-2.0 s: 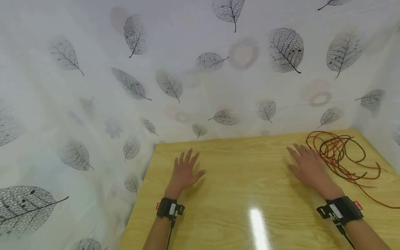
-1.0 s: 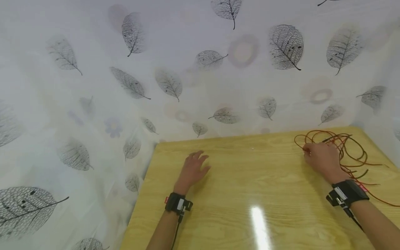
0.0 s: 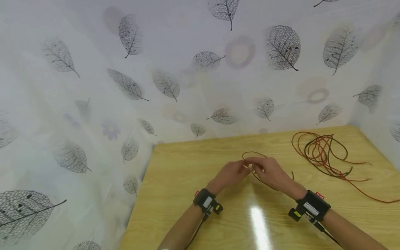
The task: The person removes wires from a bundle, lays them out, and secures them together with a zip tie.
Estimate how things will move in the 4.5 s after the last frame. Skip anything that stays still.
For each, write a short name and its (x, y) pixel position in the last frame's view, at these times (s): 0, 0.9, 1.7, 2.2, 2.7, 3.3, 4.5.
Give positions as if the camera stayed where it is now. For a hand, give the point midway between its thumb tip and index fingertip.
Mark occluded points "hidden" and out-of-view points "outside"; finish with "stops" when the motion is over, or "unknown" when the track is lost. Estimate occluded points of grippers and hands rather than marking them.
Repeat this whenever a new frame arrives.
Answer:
red wire: (259, 154) (233, 168) (232, 173) (233, 185) (238, 193) (240, 197) (240, 197)
left hand: (253, 167) (197, 152) (184, 170) (184, 186) (184, 184) (196, 167) (250, 153)
right hand: (249, 163) (266, 178) (279, 177) (283, 184) (278, 182) (304, 157) (281, 147)

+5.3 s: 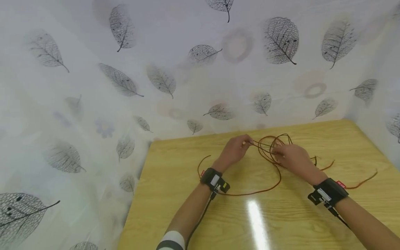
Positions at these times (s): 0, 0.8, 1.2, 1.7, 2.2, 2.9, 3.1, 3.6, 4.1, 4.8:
short black wire: (256, 142) (231, 131) (239, 136) (236, 150) (237, 172) (237, 190) stops
thin orange-red wire: hidden hidden hidden hidden hidden hidden hidden (296, 143) (287, 133) (265, 140)
long dark brown wire: hidden (308, 136) (308, 136) (308, 136) (308, 136) (308, 136) (308, 136) (308, 136) (308, 131) (295, 137)
long red wire: (330, 167) (330, 167) (330, 167) (330, 167) (330, 167) (330, 167) (330, 167) hidden hidden (317, 166)
left hand: (253, 144) (227, 132) (229, 137) (214, 147) (208, 171) (209, 176) (210, 174) (215, 166) (226, 161) (252, 148)
right hand: (273, 155) (290, 149) (245, 148) (260, 154) (270, 172) (266, 180) (268, 173) (294, 146) (289, 142) (267, 147)

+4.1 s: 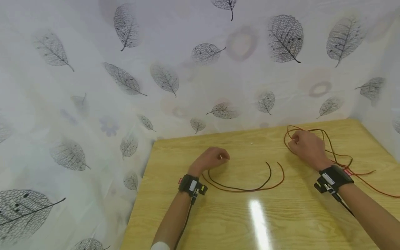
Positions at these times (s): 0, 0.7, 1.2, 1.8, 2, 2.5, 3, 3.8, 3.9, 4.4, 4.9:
thin orange-red wire: (291, 132) (270, 139) (265, 146) (259, 137) (258, 137) (252, 134) (235, 132) (236, 140) (234, 142) (236, 144) (237, 169)
long dark brown wire: (312, 130) (300, 136) (292, 137) (282, 141) (280, 143) (284, 140) (327, 134) (311, 135) stops
long red wire: hidden (321, 165) (314, 165) (323, 165) (323, 163) (327, 162) (340, 161) (332, 161) stops
left hand: (228, 160) (255, 147) (263, 148) (254, 141) (252, 139) (243, 131) (232, 125) (234, 133) (231, 134) (209, 133) (210, 166)
right hand: (293, 141) (270, 146) (265, 148) (279, 159) (277, 160) (283, 159) (281, 140) (244, 155) (250, 156) (280, 161) (286, 174)

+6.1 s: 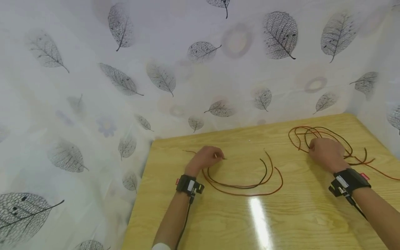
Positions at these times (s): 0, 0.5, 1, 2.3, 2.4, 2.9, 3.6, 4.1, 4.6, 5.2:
long dark brown wire: (309, 133) (297, 135) (273, 140) (243, 147) (240, 155) (235, 182) (238, 185) stops
short red wire: hidden hidden hidden hidden (296, 139) (296, 139) (296, 139) (302, 142) (302, 138) (243, 160)
left hand: (223, 159) (251, 150) (272, 145) (211, 143) (207, 150) (203, 172) (213, 162) (226, 154) (238, 151) (238, 163)
right hand: (312, 152) (296, 142) (277, 148) (278, 156) (274, 161) (266, 181) (293, 145) (302, 143) (301, 139) (248, 162)

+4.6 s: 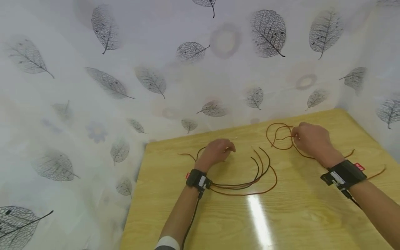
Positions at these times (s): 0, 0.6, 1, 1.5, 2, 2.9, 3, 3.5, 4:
short red wire: (294, 135) (236, 160) (229, 168) (231, 184) stops
red wire: (296, 138) (296, 138) (296, 138) (296, 138) (296, 138) (273, 133) (263, 139) (236, 146) (229, 169)
left hand: (232, 151) (232, 163) (224, 170) (217, 179) (221, 169) (242, 146) (242, 143) (220, 151) (202, 167)
right hand: (293, 137) (241, 161) (235, 169) (246, 182) unknown

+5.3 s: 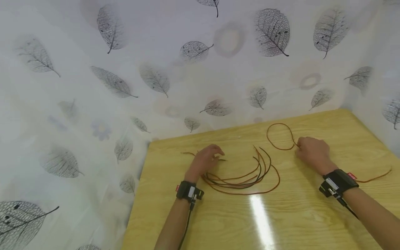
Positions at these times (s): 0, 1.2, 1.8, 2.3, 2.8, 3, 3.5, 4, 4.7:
long red wire: (299, 147) (262, 134) (244, 128) (232, 143) (232, 165) (232, 171) (235, 174) stops
left hand: (221, 157) (242, 127) (206, 126) (193, 143) (192, 166) (191, 170) (198, 164) (219, 144) (220, 144)
right hand: (301, 148) (269, 136) (273, 132) (264, 142) (261, 166) (262, 171) (259, 169) stops

